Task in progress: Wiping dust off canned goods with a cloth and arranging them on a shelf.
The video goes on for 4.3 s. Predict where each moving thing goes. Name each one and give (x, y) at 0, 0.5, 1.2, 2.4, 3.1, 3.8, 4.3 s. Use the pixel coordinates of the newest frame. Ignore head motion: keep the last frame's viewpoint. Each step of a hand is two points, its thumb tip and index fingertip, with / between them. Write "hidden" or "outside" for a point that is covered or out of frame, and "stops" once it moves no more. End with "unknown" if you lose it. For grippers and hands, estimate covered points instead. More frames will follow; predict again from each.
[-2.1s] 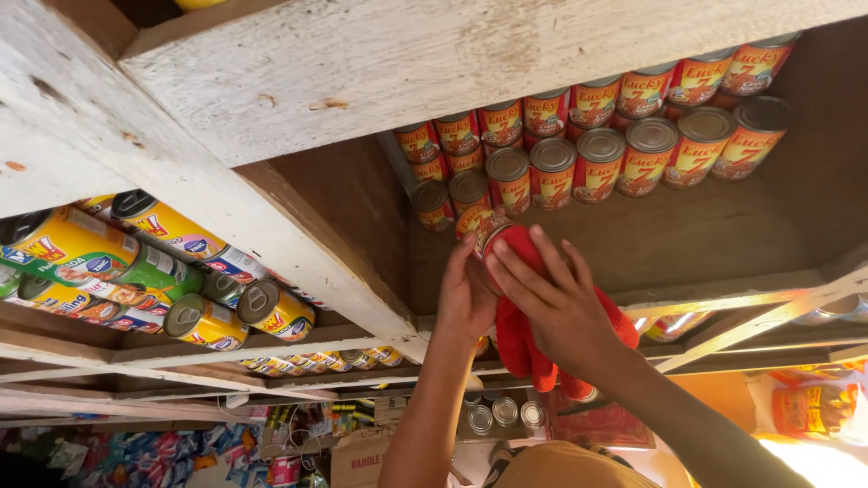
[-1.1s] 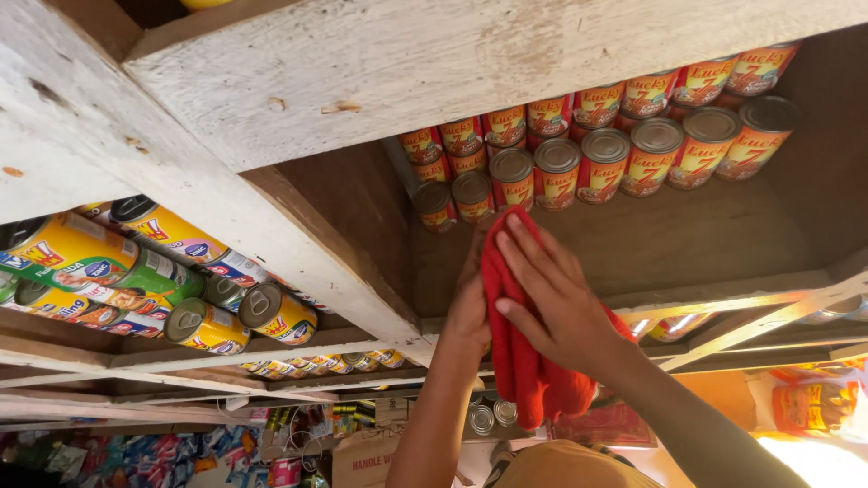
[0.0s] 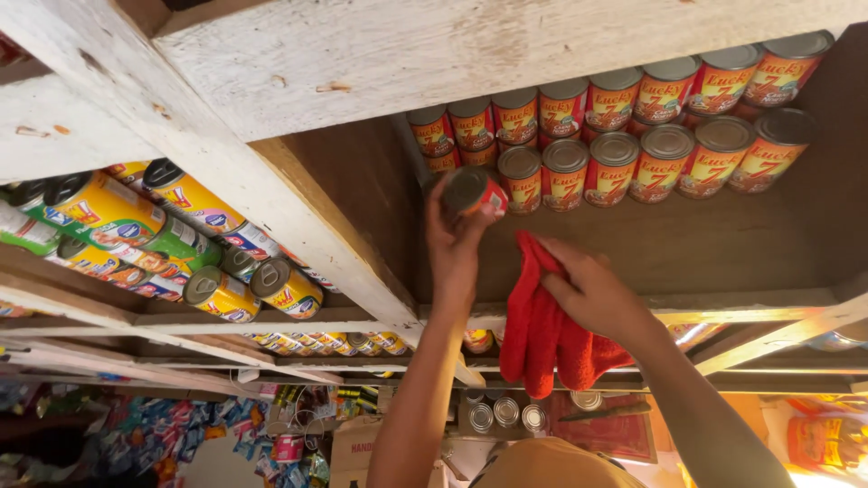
Lucky 7 can: (476, 197) (471, 160) (479, 161) stops
Lucky 7 can: (438, 187) hidden hidden hidden (447, 194) stops
left hand: (498, 207)/(453, 173) (495, 171)/(450, 142) (490, 194)/(457, 158) (495, 196)/(463, 158) (453, 212)/(445, 193) (454, 220)/(444, 180) (452, 239)/(432, 199)
right hand: (554, 278)/(528, 243) (528, 269)/(501, 205) (533, 268)/(502, 204) (521, 263)/(499, 211) (533, 267)/(505, 220) stops

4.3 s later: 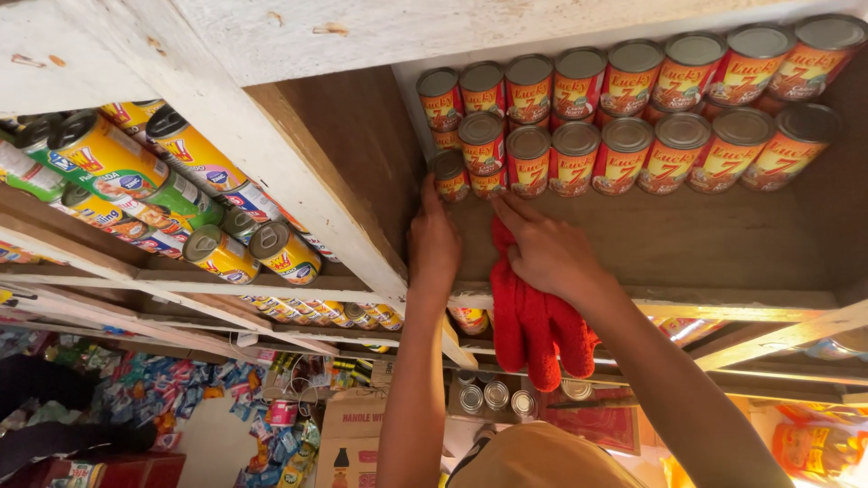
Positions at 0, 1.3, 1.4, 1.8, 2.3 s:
left hand: (446, 219)/(430, 178) (491, 178)/(463, 141) (489, 177)/(464, 142) (490, 181)/(471, 159) (492, 180)/(472, 156)

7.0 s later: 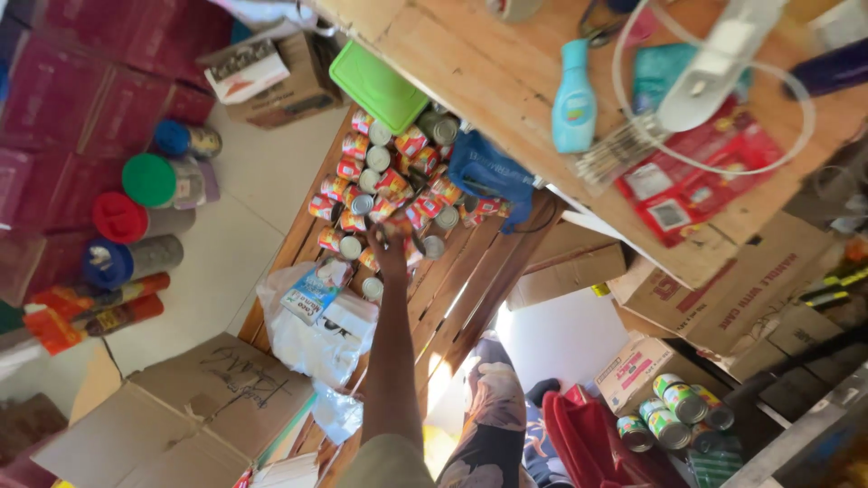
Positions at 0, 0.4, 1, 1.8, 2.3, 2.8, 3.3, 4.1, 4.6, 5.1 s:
red cloth glove: hidden hidden outside outside outside (782, 456) (745, 476) (766, 483) (765, 468) (815, 487)
Lucky 7 can: hidden (488, 412) outside (722, 415) (740, 359) (737, 346) (734, 334) (737, 335) (750, 329) (765, 323)
Lucky 7 can: hidden (495, 402) outside (811, 370) outside stops
left hand: (399, 231)/(376, 223) (487, 407)/(486, 379) outside/(703, 426) (753, 365)/(830, 325) (751, 406)/(804, 302) (714, 366)/(707, 317) (740, 368)/(728, 315) (755, 373)/(738, 308) (768, 333)/(797, 306) (803, 341)/(822, 309)

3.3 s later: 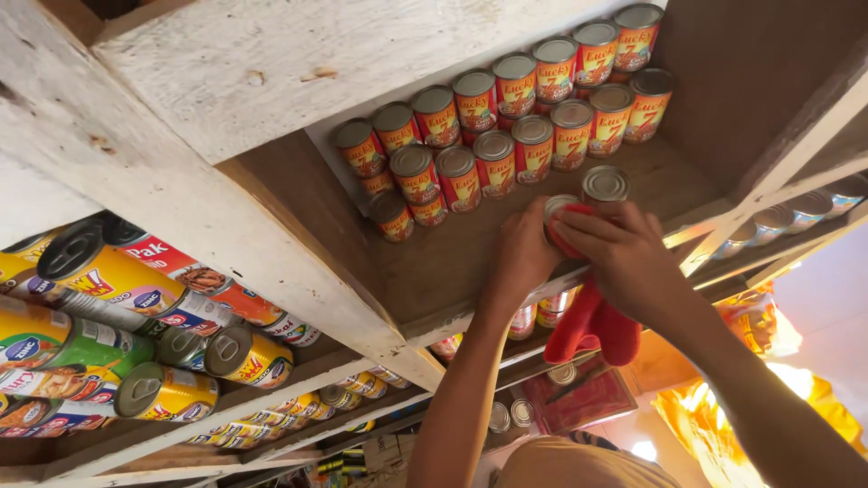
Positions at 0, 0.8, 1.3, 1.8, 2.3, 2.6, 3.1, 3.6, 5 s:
red cloth glove: (594, 312) (603, 307) (585, 290) (616, 289) (614, 283) (580, 295) (562, 320) (565, 323) (555, 303)
Lucky 7 can: (563, 225) (562, 223) (562, 214) (561, 202) (560, 190) (535, 223) (519, 232) (529, 230) (501, 216)
left hand: (572, 245)/(557, 215) (580, 243)/(558, 206) (566, 209)/(565, 181) (580, 203)/(574, 176) (590, 209)/(555, 157) (549, 225)/(532, 187) (529, 229)/(518, 206) (555, 230)/(529, 198) (475, 200)/(498, 201)
right hand: (591, 242)/(557, 224) (589, 240)/(559, 233) (571, 229)/(550, 206) (581, 230)/(561, 204) (633, 212)/(632, 167) (572, 203)/(551, 167) (553, 239)/(540, 188) (560, 245)/(567, 186) (530, 245)/(519, 210)

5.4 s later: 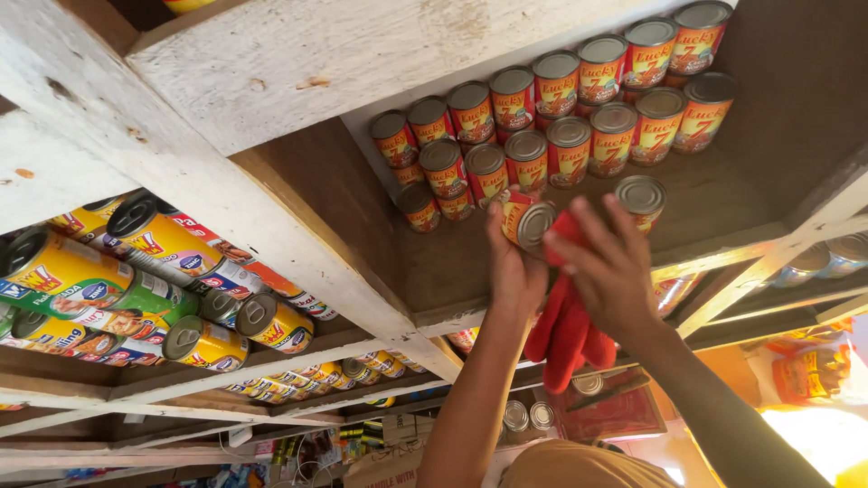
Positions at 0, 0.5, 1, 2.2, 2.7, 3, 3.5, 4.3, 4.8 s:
red cloth glove: (570, 314) (588, 308) (559, 308) (600, 308) (612, 294) (604, 303) (614, 291) (597, 327) (590, 320)
Lucky 7 can: (526, 222) (534, 216) (520, 221) (575, 227) (576, 215) (576, 219) (567, 220) (556, 224) (558, 226)
left hand: (495, 208)/(516, 193) (515, 212)/(523, 180) (500, 216)/(525, 191) (602, 244)/(553, 180) (595, 229)/(578, 184) (594, 237)/(577, 188) (548, 208)/(551, 178) (536, 206)/(557, 195) (538, 208)/(557, 199)
right hand: (568, 264)/(552, 236) (518, 261)/(515, 213) (519, 259)/(521, 206) (598, 252)/(588, 207) (608, 238)/(607, 185) (619, 212)/(598, 178) (629, 210)/(641, 176) (585, 252)/(573, 245) (578, 249)/(567, 240)

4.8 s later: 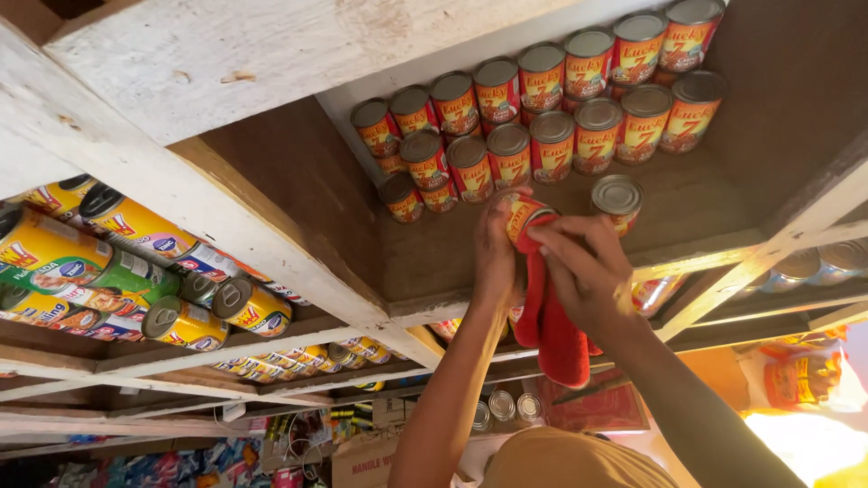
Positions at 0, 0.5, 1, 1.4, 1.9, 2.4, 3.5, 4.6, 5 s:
red cloth glove: (553, 319) (576, 297) (546, 308) (542, 302) (548, 299) (542, 311) (539, 294) stops
Lucky 7 can: (528, 222) (523, 228) (521, 213) (522, 223) (512, 200) (491, 223) (378, 193) (371, 180) (372, 180)
left hand: (508, 204)/(529, 195) (497, 204)/(520, 195) (506, 203)/(512, 186) (558, 226)/(516, 195) (514, 211)/(490, 191) (514, 222)/(477, 183) (393, 216)/(347, 200) (410, 235)/(376, 202) (414, 235)/(374, 203)
right hand: (542, 247)/(530, 237) (583, 208)/(587, 195) (540, 228)/(536, 171) (551, 238)/(550, 196) (561, 211)/(559, 166) (515, 233)/(515, 181) (376, 210)/(360, 170) (367, 187)/(364, 156) (369, 184)/(367, 158)

